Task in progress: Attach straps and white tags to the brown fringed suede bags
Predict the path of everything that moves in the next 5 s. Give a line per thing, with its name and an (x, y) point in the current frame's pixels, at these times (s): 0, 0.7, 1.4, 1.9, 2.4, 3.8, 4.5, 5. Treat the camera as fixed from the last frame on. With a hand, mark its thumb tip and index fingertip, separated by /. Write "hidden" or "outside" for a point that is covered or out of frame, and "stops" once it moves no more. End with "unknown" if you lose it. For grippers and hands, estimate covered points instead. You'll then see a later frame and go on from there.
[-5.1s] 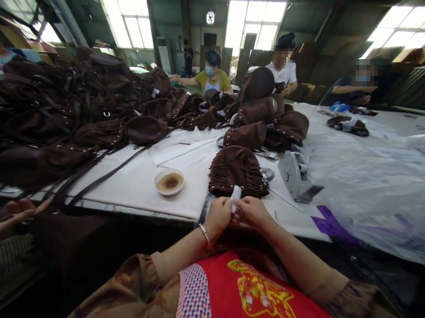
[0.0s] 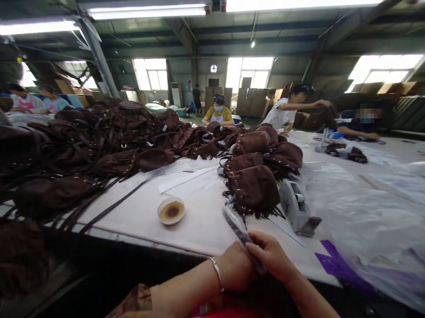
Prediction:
brown fringed suede bag: (254, 189) (256, 189) (234, 178) (236, 182) stops
plastic-wrapped bag strap: (240, 232) (277, 289) (269, 255) (285, 255) (259, 314) hidden (218, 286) (235, 247)
right hand: (248, 244)/(243, 236) (306, 295)/(297, 303) (296, 252)/(273, 233) (241, 241)/(236, 243) outside (297, 256)/(295, 248) (228, 263)/(217, 269) (231, 246)/(227, 256)

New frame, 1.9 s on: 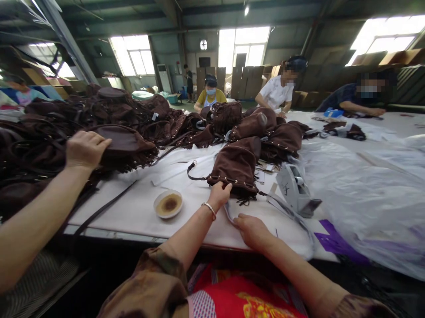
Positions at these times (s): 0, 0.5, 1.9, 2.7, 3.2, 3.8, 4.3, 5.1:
plastic-wrapped bag strap: (286, 238) (261, 295) hidden (220, 278) (235, 237) (248, 250) (238, 252) (241, 272)
left hand: (233, 185)/(231, 187) (230, 203)/(223, 198) unknown
right hand: (242, 229)/(236, 231) (266, 302)/(265, 315) (299, 240)/(297, 232) (229, 256)/(219, 261) (232, 238)/(228, 247) (235, 225)/(237, 245) (268, 271)/(264, 274) (256, 268)/(258, 268)

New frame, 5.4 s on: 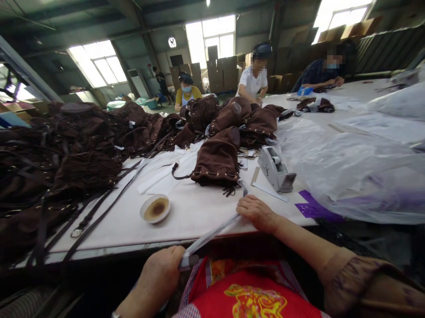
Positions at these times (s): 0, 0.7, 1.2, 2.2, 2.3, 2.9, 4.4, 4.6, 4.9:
plastic-wrapped bag strap: (212, 233) (225, 231) (243, 209) (241, 207) (243, 208) (240, 211) (235, 244) (236, 241) (239, 219)
left hand: (175, 260)/(181, 264) (223, 222)/(220, 226) (236, 225)/(238, 226) (234, 222)/(236, 223) (235, 223)/(238, 223) (234, 221)/(236, 221) (196, 192)/(192, 190) (236, 203)/(235, 193) (238, 223)/(237, 232)
right hand: (244, 214)/(240, 217) (240, 189)/(245, 192) (240, 187)/(241, 188) (239, 189)/(247, 196) (240, 190)/(246, 195) (235, 206)/(243, 212) (268, 207)/(273, 214) (263, 205)/(268, 212) (270, 202)/(273, 208)

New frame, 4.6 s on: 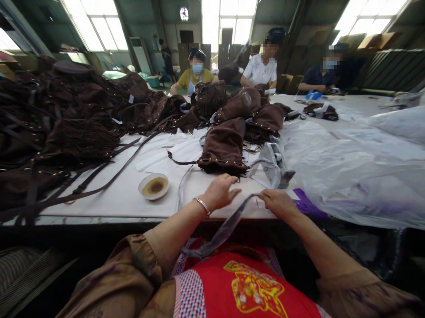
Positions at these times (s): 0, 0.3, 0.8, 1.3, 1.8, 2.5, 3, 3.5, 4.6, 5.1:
plastic-wrapped bag strap: (229, 224) (236, 205) (228, 203) (233, 207) (217, 202) (215, 245) (218, 242) (221, 218) (221, 199) (222, 194)
left hand: (236, 190)/(235, 181) (236, 208)/(234, 215) (217, 206)/(216, 208) (200, 198)/(200, 200) (185, 182)/(179, 181) (203, 186)/(207, 191) (215, 190)/(216, 199) (223, 194)/(224, 200) (219, 195)/(217, 197) (221, 199)/(221, 199)
right hand: (259, 195)/(263, 202) (266, 194)/(268, 200) (237, 199)/(232, 185) (249, 212)/(249, 212) (229, 206)/(231, 211) (224, 190)/(215, 180) (232, 181)/(227, 179) (222, 190)/(217, 187) (225, 196)/(230, 199) (225, 191)/(226, 196)

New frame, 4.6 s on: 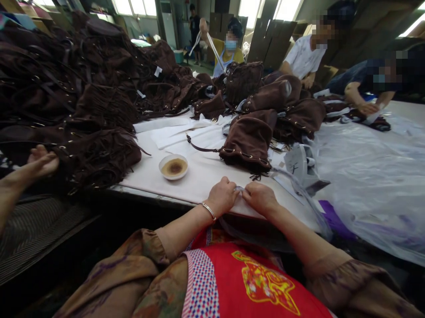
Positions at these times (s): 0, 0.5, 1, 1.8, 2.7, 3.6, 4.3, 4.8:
plastic-wrapped bag strap: (239, 193) (240, 188) (241, 193) (240, 205) (241, 204) (243, 200) (243, 198) (243, 194)
left hand: (239, 189)/(236, 190) (239, 193)/(239, 192) (242, 191)/(241, 194) (240, 193)/(238, 194) (242, 195)/(239, 195) stops

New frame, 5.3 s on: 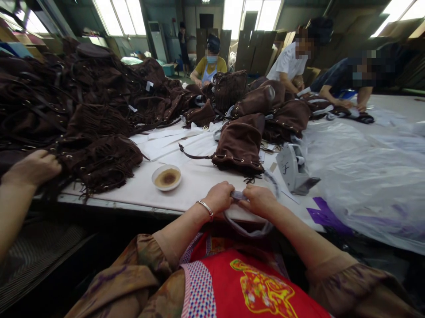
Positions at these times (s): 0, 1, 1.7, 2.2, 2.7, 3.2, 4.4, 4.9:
plastic-wrapped bag strap: (239, 203) (234, 201) (239, 196) (236, 198) (235, 195) (235, 197) (240, 200) (241, 201)
left hand: (233, 199)/(231, 196) (232, 197)/(224, 196) (234, 194)/(236, 193) (236, 209)/(235, 198) (238, 208)/(240, 200) (236, 206)/(232, 204) (239, 206)/(236, 207) (237, 209)/(235, 210)
right hand: (241, 202)/(246, 198) (236, 198)/(243, 196) (245, 201)/(240, 194) (238, 202)/(242, 198) (241, 202)/(235, 199) (240, 206)/(238, 202) (251, 200)/(249, 197) (285, 191)/(280, 192)

